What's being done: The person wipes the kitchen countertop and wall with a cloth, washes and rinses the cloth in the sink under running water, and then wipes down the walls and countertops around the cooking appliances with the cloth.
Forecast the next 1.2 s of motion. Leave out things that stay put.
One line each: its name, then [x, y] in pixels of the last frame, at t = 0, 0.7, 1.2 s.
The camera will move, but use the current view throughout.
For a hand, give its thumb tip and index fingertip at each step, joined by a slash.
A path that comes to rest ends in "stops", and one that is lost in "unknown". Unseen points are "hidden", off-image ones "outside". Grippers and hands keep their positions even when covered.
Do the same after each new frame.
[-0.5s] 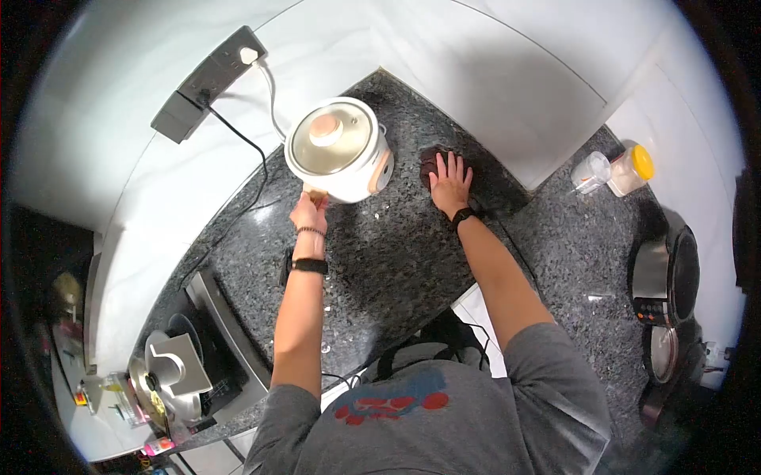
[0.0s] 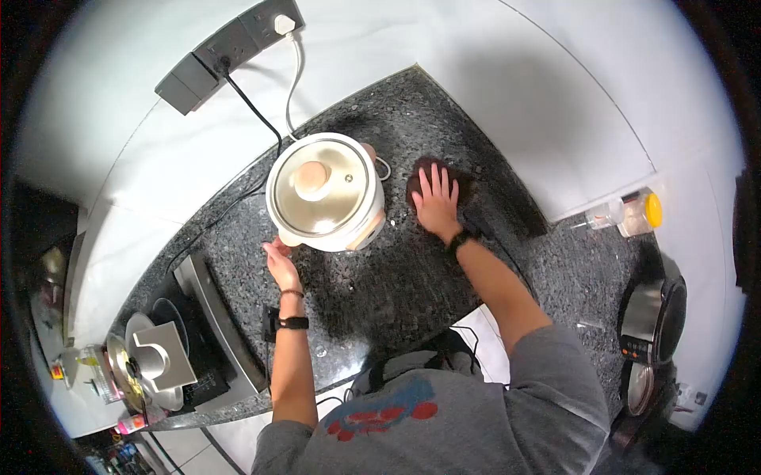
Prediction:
dark maroon cloth: [436, 184] [409, 107] [409, 178]
left hand: [271, 240]/[283, 240] [346, 276]/[285, 262] [346, 273]/[284, 260]
right hand: [416, 195]/[424, 169] [392, 103]/[406, 87] [400, 182]/[394, 168]

